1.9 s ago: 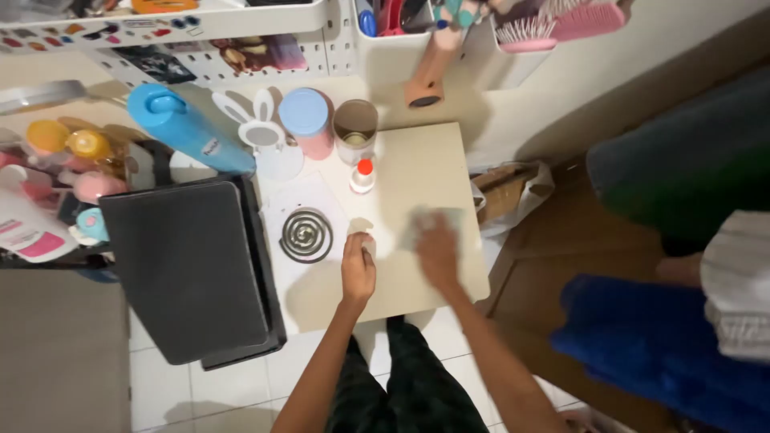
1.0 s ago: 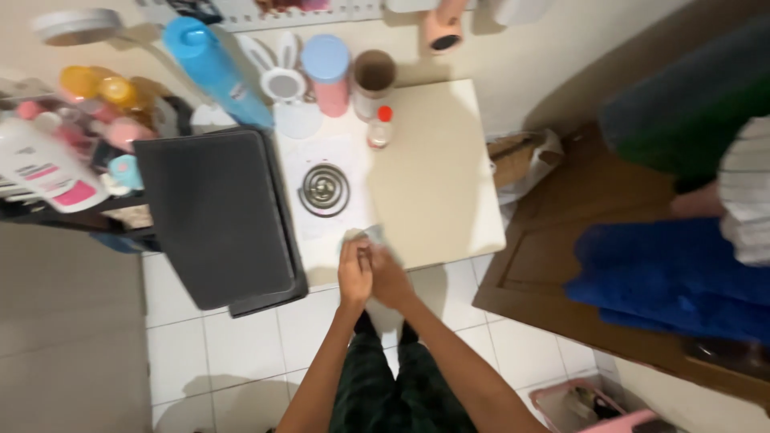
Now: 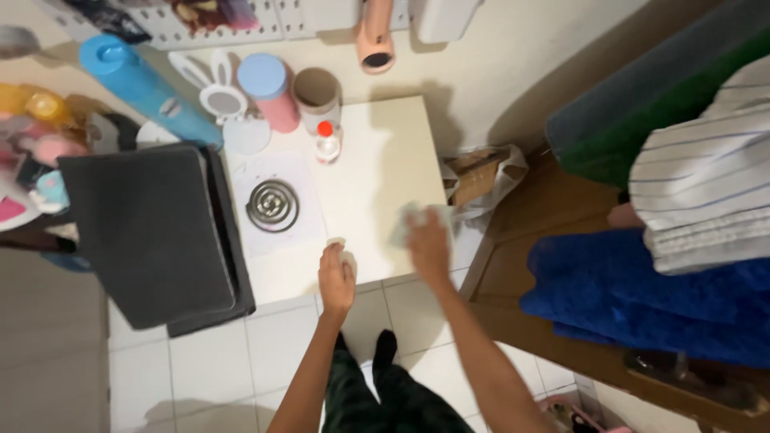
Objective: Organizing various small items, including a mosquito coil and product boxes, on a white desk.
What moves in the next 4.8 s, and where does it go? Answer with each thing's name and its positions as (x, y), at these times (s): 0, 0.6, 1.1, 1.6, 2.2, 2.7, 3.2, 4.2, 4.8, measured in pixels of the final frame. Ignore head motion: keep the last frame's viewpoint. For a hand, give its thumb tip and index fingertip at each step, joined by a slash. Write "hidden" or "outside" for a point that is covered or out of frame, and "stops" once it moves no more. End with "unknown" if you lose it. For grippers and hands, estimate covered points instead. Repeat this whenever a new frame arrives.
grey wiping cloth: (421, 224) (352, 312) stops
mosquito coil on white paper: (273, 206) (273, 206) (273, 206) (273, 206) (275, 212) (342, 242) (383, 234) (390, 153) (392, 135)
left hand: (343, 264)/(340, 245) (312, 255)/(310, 238) (304, 250)/(300, 231) (271, 249)/(253, 228) (258, 254)/(238, 238) (316, 278)/(297, 265) (364, 272)/(356, 261) (367, 193)/(364, 166) (297, 227)/(287, 201)
right hand: (411, 234)/(410, 212) (468, 208)/(457, 219) (398, 222)/(394, 216) (303, 198)/(309, 194) (311, 221)/(319, 222) (378, 251)/(383, 246) (419, 245)/(421, 242) (421, 161)/(425, 159) (355, 156)/(348, 143)

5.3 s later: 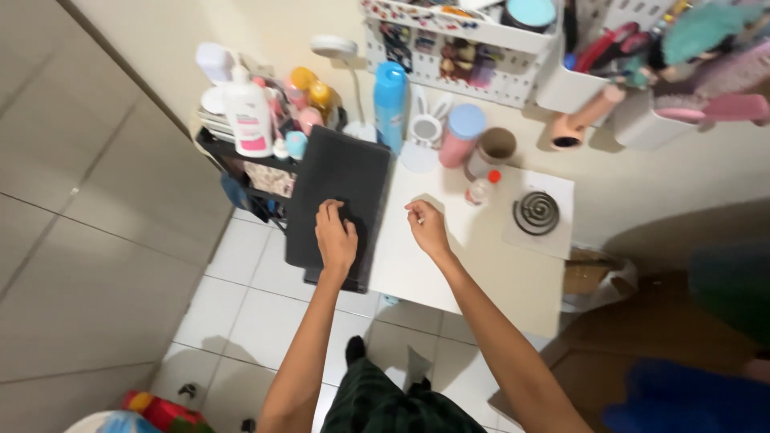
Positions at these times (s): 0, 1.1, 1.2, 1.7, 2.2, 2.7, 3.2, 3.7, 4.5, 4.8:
black mouse pad: (338, 202) (354, 196) (367, 191) (418, 230) (454, 270) (504, 299) (525, 295) (517, 291) (516, 284) (516, 284)
left hand: (347, 222)/(341, 205) (325, 173)/(319, 170) (337, 170)/(331, 167) (395, 204)/(386, 209) (442, 248)/(440, 231) (508, 274)/(513, 253) (548, 274)/(548, 255) (540, 271)/(539, 253) (464, 230)/(474, 228) (447, 218)/(458, 207)
right hand: (410, 211)/(407, 208) (384, 192)/(391, 191) (399, 188)/(404, 188) (450, 220)/(455, 222) (500, 257)/(483, 259) (534, 320)/(530, 312) (556, 326)/(556, 320) (541, 317)/(538, 319) (497, 247)/(493, 253) (496, 205)/(516, 192)

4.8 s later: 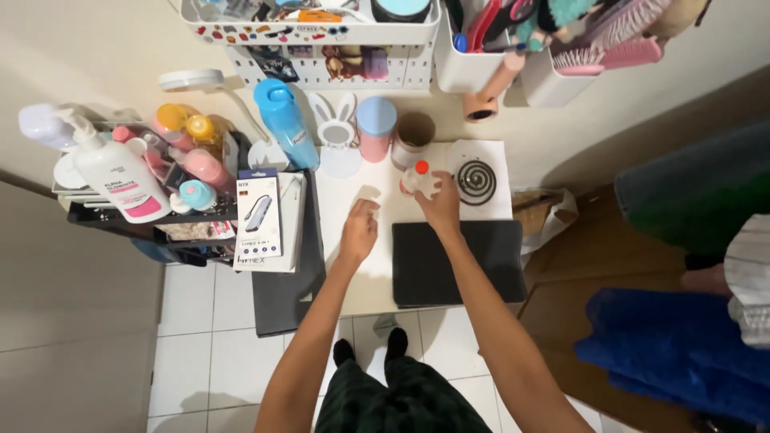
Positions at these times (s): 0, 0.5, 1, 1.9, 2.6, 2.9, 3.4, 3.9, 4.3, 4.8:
small clear bottle with red cap: (416, 178) (419, 178) (443, 144) (443, 133) stops
small white and blue USB hub box: (257, 215) (257, 215) (257, 215) (257, 215) (261, 205) (264, 207) (293, 203) (429, 226) (464, 253) (464, 244)
left hand: (368, 222)/(376, 207) (419, 195)/(405, 176) (437, 167)/(432, 149) (374, 195)/(382, 182) (267, 221)/(229, 204) (275, 227)/(231, 214) (296, 228)/(256, 202) (410, 251)/(405, 216) (451, 278)/(465, 240) (382, 242)/(388, 216)
right hand: (415, 193)/(433, 174) (413, 181)/(426, 159) (437, 147)/(452, 128) (391, 185)/(398, 173) (290, 209)/(283, 206) (284, 216)/(282, 209) (294, 213)/(299, 217) (422, 231)/(440, 231) (465, 258)/(478, 267) (400, 233)/(398, 244)

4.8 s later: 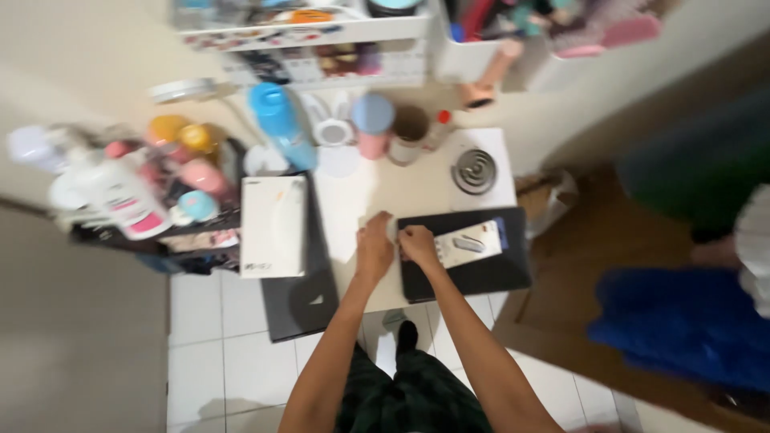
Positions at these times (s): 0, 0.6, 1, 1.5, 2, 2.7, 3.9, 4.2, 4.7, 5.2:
small white and blue USB hub box: (469, 243) (469, 243) (469, 243) (469, 243) (485, 239) (490, 217) (492, 258) (494, 261) (491, 262) (489, 243)
white MI-NEX mouse box: (273, 226) (273, 212) (282, 212) (361, 205) (424, 216) (411, 216) (477, 244) (481, 246) (482, 249) (475, 241)
left hand: (383, 241)/(388, 214) (258, 238)/(241, 240) (273, 228)/(255, 235) (358, 225)/(330, 209) (420, 231)/(398, 213) (390, 227)/(384, 212) (484, 236)/(486, 225) (494, 260)/(494, 228) (487, 257)/(491, 225) (416, 227)/(422, 204)
right hand: (400, 231)/(399, 241) (290, 220)/(298, 221) (301, 217)/(303, 221) (390, 217)/(392, 205) (459, 231)/(475, 233) (469, 216)/(510, 215) (512, 251)/(530, 273) (513, 254)/(524, 272) (494, 256)/(511, 284) (419, 217)/(451, 199)

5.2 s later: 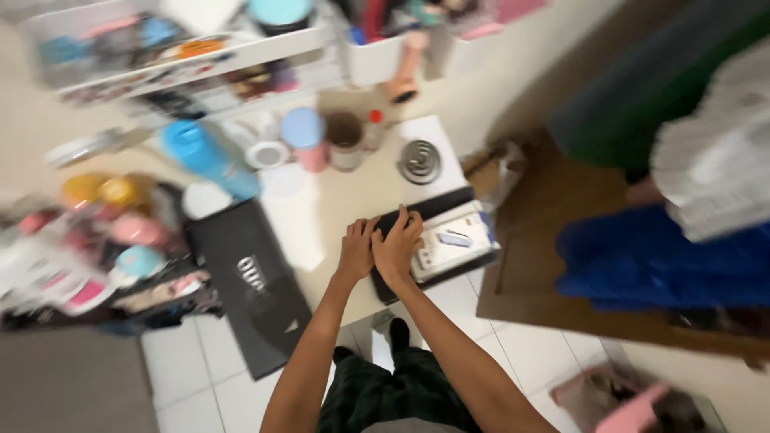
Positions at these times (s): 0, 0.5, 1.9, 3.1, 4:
long black keyboard box: (253, 286) (253, 286) (309, 274) (392, 201) (386, 216)
left hand: (377, 240)/(377, 217) (253, 285)/(227, 270) (277, 271)/(276, 271) (381, 178)/(374, 188) (384, 190)/(379, 193)
right hand: (376, 231)/(403, 206) (273, 271)/(280, 247) (324, 255)/(326, 257) (467, 219)/(465, 221) (453, 226)/(444, 244)

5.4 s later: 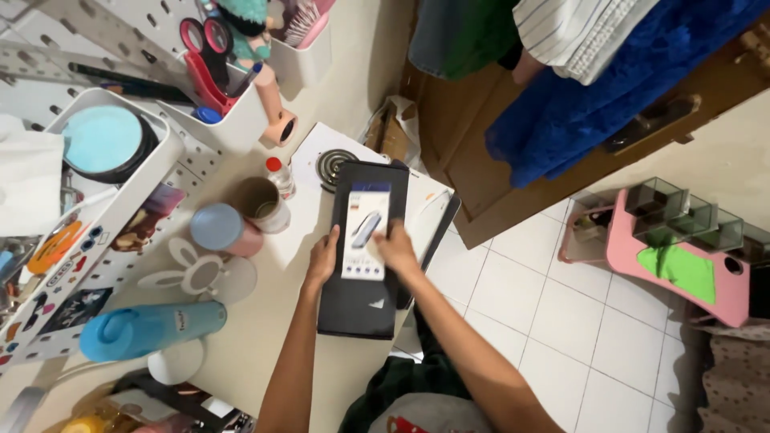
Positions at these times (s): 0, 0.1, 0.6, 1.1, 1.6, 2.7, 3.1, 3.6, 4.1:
small white and blue USB hub box: (366, 232) (363, 238) (355, 239) (349, 240) (352, 237) (347, 265) (355, 280) hidden hidden
white MI-NEX mouse box: (425, 214) (425, 214) (425, 214) (419, 219) (420, 215) (372, 210) (355, 223) (376, 221) (415, 214)
long black keyboard box: (363, 250) (363, 250) (360, 251) (357, 251) (360, 250) (360, 261) (357, 258) (368, 253) (396, 244)
left hand: (336, 227)/(336, 239) (335, 228)/(336, 239) (333, 229)/(334, 240) (329, 231)/(330, 242) (332, 229)/(333, 243) (326, 232)/(328, 249) (324, 232)/(330, 249) (343, 221)/(343, 232) (370, 203)/(370, 215)
right hand: (375, 231)/(388, 224) (369, 238)/(385, 232) (422, 219)/(437, 220) (423, 223)/(420, 241) (422, 223)/(422, 235) (389, 215)/(388, 217) (367, 231)/(384, 216) (402, 225)/(415, 203) (436, 224)/(446, 216)

